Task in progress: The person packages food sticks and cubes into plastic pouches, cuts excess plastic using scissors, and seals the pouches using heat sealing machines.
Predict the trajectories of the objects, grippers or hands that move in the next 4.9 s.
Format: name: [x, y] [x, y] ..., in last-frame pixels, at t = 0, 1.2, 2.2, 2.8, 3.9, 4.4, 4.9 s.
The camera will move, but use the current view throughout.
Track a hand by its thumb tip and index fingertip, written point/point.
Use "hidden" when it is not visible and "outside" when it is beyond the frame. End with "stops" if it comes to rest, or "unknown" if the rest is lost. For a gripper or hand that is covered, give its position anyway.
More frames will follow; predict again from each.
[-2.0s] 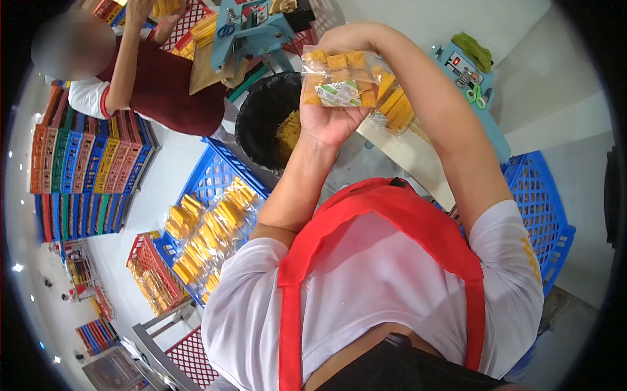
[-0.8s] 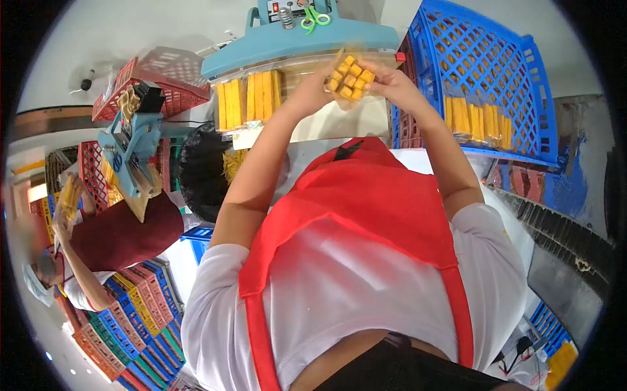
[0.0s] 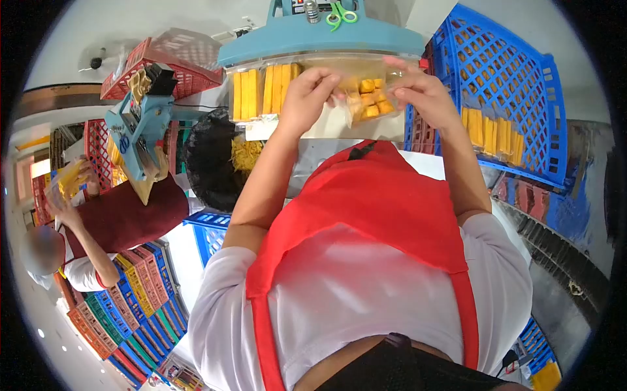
clear pouch of yellow food sticks: [371, 98] [368, 112] [363, 117] [369, 118] [362, 104] [357, 121] [359, 125]
left hand: [337, 79]/[341, 79] [346, 102]/[343, 79] [350, 81]/[345, 63] [349, 86]/[339, 72] [348, 83]/[352, 82] [344, 95]/[348, 90] [351, 95]/[356, 85]
right hand: [394, 90]/[387, 90] [376, 87]/[371, 84] [367, 79]/[371, 53] [380, 79]/[383, 64] [374, 81]/[369, 78] [364, 89]/[363, 92] [366, 93]/[363, 96]

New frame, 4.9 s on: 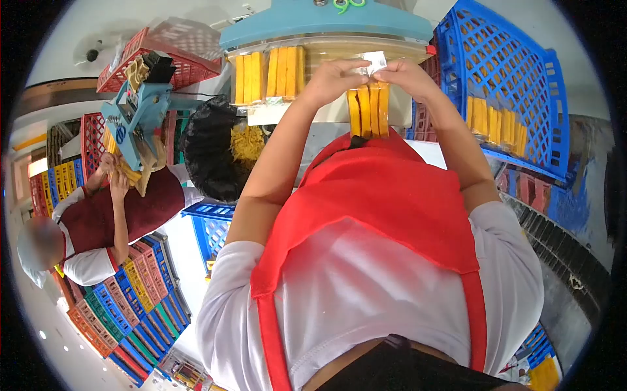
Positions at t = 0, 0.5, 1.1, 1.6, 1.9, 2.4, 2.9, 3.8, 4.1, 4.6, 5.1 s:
clear pouch of yellow food sticks: [368, 108] [370, 106] [384, 79] [402, 53] [400, 55] [418, 60] [378, 104] [367, 75] [365, 74] [335, 69] [327, 69]
left hand: [361, 76]/[365, 67] [364, 75]/[367, 68] [329, 61]/[337, 53] [272, 56]/[365, 47] unknown
right hand: [376, 75]/[372, 78] [378, 72]/[377, 77] [404, 48]/[391, 47] [399, 37]/[377, 29] [394, 43]/[377, 30] [409, 29]/[391, 20] [368, 69]/[365, 71] [382, 42]/[378, 44] [374, 61]/[373, 54] [346, 54]/[347, 47] [335, 53]/[338, 46]

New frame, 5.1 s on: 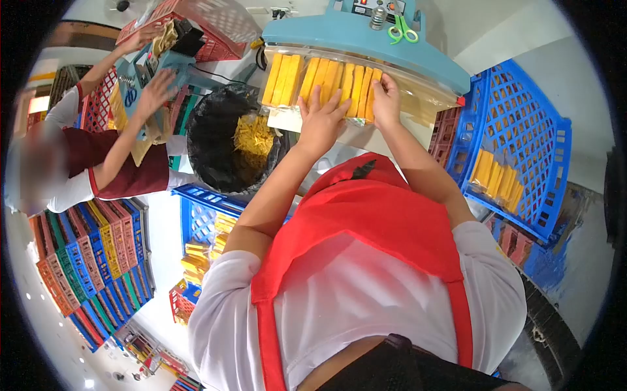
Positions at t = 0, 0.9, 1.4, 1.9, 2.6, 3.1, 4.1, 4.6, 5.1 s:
clear pouch of yellow food sticks: hidden [247, 243] [254, 235] [213, 269] [185, 101] [169, 104] [257, 84] [251, 107] [283, 142]
left hand: [340, 122]/[348, 102] [264, 237]/[258, 230] [257, 239]/[255, 237] [202, 256]/[202, 259] [123, 153]/[99, 147] [138, 130]/[153, 72] [259, 120]/[201, 56] [285, 115]/[174, 75] [225, 107]/[267, 78]
right hand: [374, 80]/[378, 73] [324, 101]/[322, 95] [303, 147]/[300, 143] [274, 154]/[273, 150] [257, 43]/[212, 64] [250, 50]/[208, 91] [322, 39]/[261, 62] [297, 56]/[258, 38] [239, 76]/[209, 33]

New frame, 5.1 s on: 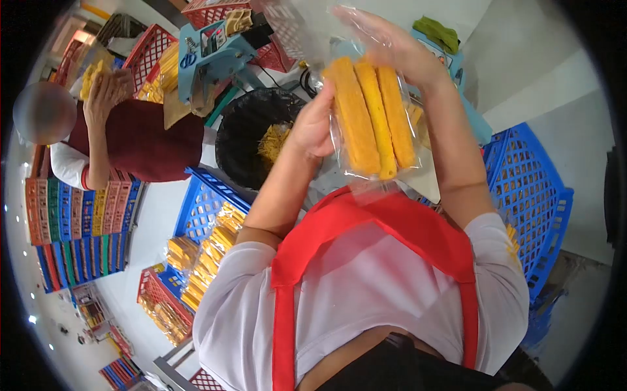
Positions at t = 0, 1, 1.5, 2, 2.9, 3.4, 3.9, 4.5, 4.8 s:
clear pouch of yellow food sticks: [370, 115] [370, 86] [477, 142] [471, 160] [456, 180] [453, 182] stops
left hand: [325, 78]/[360, 73] [337, 74]/[367, 69] [473, 163]/[483, 122] [460, 154]/[465, 145] [462, 152]/[463, 145] [457, 154]/[458, 149] [465, 169]/[469, 167] [464, 166]/[467, 163] [459, 160]/[456, 158]
right hand: [365, 54]/[339, 20] [370, 38]/[351, 44] [490, 158]/[490, 125] [483, 171]/[484, 159] [475, 166]/[477, 154] [477, 168]/[482, 161] [468, 173]/[463, 167] [472, 171]/[467, 168] [473, 169]/[468, 165]

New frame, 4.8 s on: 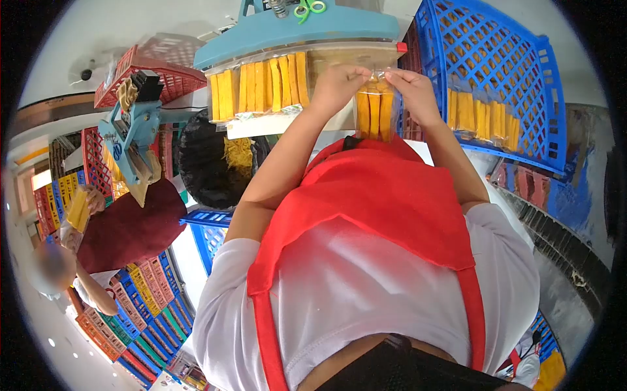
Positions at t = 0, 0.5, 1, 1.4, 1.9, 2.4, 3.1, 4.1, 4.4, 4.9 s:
clear pouch of yellow food sticks: [375, 108] [376, 96] [372, 104] [372, 103] [376, 104] [375, 106] [368, 81] [330, 80] [328, 80] [325, 69]
left hand: [363, 77]/[363, 76] [359, 86]/[369, 74] [363, 76]/[359, 66] [356, 71]/[344, 59] [364, 71]/[351, 58] [359, 75]/[359, 72] [358, 53]/[348, 45] [229, 181]/[227, 176] [246, 223]/[245, 221] [276, 251]/[270, 248]
right hand: [389, 76]/[384, 74] [394, 65]/[388, 64] [392, 70]/[386, 70] [421, 89]/[408, 91] [391, 74]/[389, 75] [392, 74]/[397, 62] [377, 61]/[382, 55] [331, 69]/[339, 55] [330, 68]/[334, 54] [323, 73]/[321, 63]

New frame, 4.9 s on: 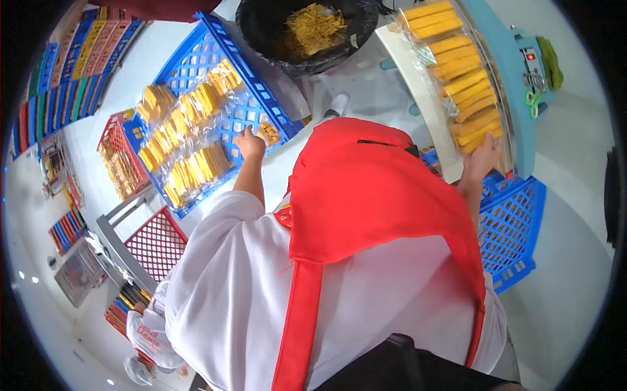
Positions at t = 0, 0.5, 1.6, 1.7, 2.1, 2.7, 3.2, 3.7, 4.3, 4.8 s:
clear pouch of yellow food sticks: [268, 133] [261, 134] outside outside [500, 8] outside [508, 18] [514, 87] [487, 55] [496, 66]
left hand: [254, 136]/[250, 127] [255, 140]/[254, 142] unknown
right hand: [491, 132]/[494, 124] [502, 148]/[501, 140] [538, 30]/outside [554, 46]/outside [534, 64]/[487, 22] [558, 69]/[521, 19] [534, 54]/[502, 19] [555, 74]/[531, 30] [550, 63]/[541, 19] [525, 22]/[500, 8]

